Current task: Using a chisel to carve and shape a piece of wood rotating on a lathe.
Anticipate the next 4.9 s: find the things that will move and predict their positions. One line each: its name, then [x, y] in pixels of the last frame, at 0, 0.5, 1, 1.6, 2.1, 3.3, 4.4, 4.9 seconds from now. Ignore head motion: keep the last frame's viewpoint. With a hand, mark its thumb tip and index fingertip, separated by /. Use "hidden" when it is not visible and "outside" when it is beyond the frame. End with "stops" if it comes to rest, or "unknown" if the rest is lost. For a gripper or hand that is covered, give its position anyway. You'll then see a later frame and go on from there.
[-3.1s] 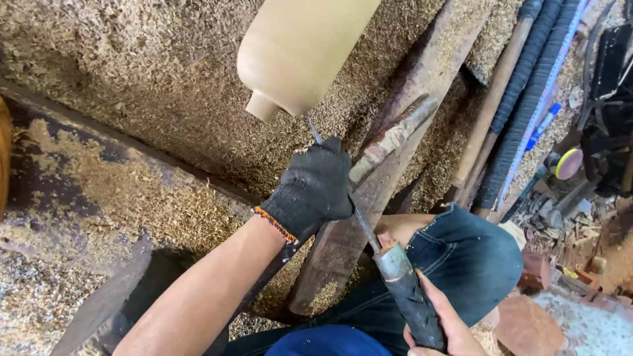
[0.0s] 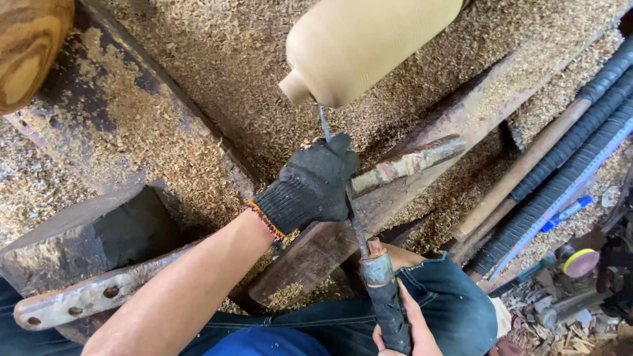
long chisel with black-wrapped handle: [375, 266] [364, 271] [357, 271] [373, 265] [377, 258] [362, 267] [376, 262] [380, 256]
left hand: [340, 202]/[343, 170] [340, 198]/[341, 175] [334, 206]/[333, 181] [340, 207]/[335, 181] [338, 207]/[333, 181] [338, 202]/[342, 178] [341, 210]/[343, 177] [340, 211]/[337, 177]
right hand: [378, 353]/[393, 285] outside/[386, 301] outside/[378, 295] outside/[393, 285] [398, 350]/[392, 270] outside/[382, 292] outside/[396, 285] [401, 348]/[398, 271]

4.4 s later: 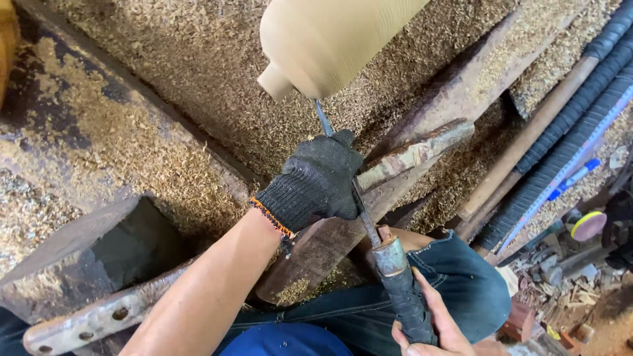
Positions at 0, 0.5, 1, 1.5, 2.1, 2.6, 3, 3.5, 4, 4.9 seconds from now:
long chisel with black-wrapped handle: [387, 255] [389, 248] [388, 249] [379, 256] [365, 260] [380, 254] [386, 248] [388, 247] [375, 257] [350, 275]
left hand: [346, 208]/[345, 174] [345, 209]/[339, 175] [345, 208]/[342, 174] [342, 202]/[349, 170] [336, 209]/[343, 176] [342, 208]/[344, 173] [345, 205]/[344, 174] [348, 211]/[342, 174] [328, 205]/[338, 154] [324, 195]/[328, 163]
right hand: [408, 352]/[409, 274] [419, 336]/[409, 260] [416, 345]/[408, 265] outside/[401, 275] outside/[386, 280] [396, 351]/[400, 271] [412, 343]/[407, 263] [418, 335]/[408, 257] unknown

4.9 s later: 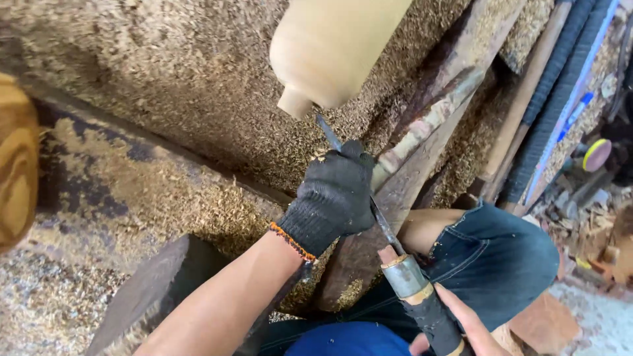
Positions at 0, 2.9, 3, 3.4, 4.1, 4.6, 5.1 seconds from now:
left hand: [363, 200]/[359, 168] [366, 204]/[352, 179] [366, 204]/[351, 178] [366, 199]/[354, 177] stops

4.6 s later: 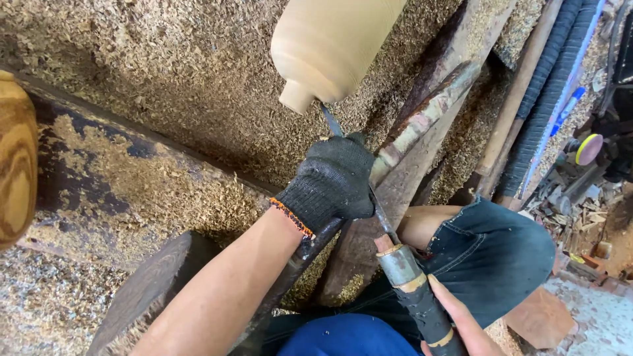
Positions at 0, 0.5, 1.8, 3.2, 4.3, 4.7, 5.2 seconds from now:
long chisel with black-wrapped handle: [398, 262] [403, 259] [411, 253] [403, 259] [409, 248] stops
left hand: [360, 197]/[354, 174] [364, 197]/[355, 172] [369, 198]/[356, 173] [369, 193]/[364, 167] [372, 190]/[363, 164] [374, 195]/[362, 168] [373, 191]/[362, 171]
right hand: [426, 336]/[434, 279] [432, 335]/[435, 273] [455, 291]/[435, 264] [436, 345]/[444, 290] [436, 312]/[446, 261] stops

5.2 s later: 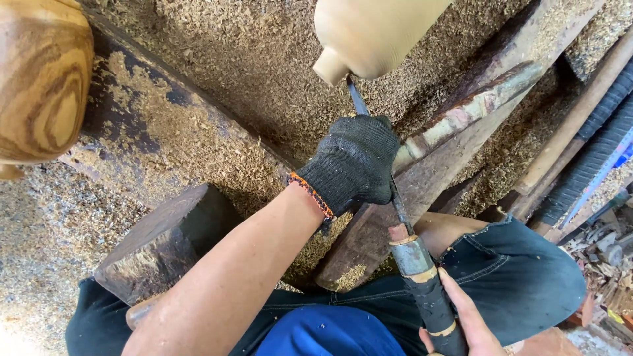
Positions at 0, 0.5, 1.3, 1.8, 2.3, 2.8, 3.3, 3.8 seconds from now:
left hand: [377, 184]/[371, 162] [378, 187]/[371, 163] [379, 187]/[375, 162] [376, 185]/[374, 156] [379, 179]/[382, 153] stops
right hand: [422, 328]/[445, 272] [422, 335]/[442, 271] [423, 336]/[446, 276] [427, 345]/[449, 288] outside/[446, 306] outside/[438, 290] [416, 351]/[439, 281] [425, 350]/[440, 278]

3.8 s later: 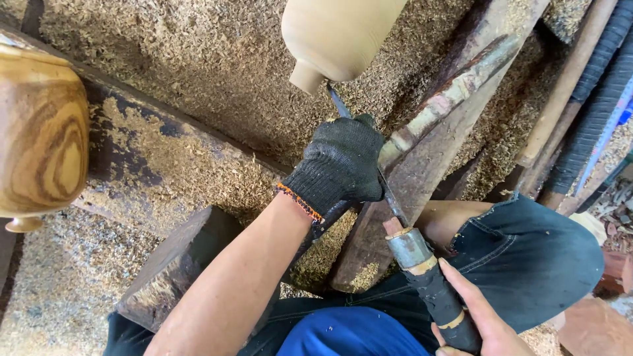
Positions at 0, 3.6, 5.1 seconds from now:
long chisel with black-wrapped handle: [408, 245] hidden [391, 205]
left hand: [367, 181]/[362, 157] [316, 60]/[327, 67] [344, 161]/[330, 136]

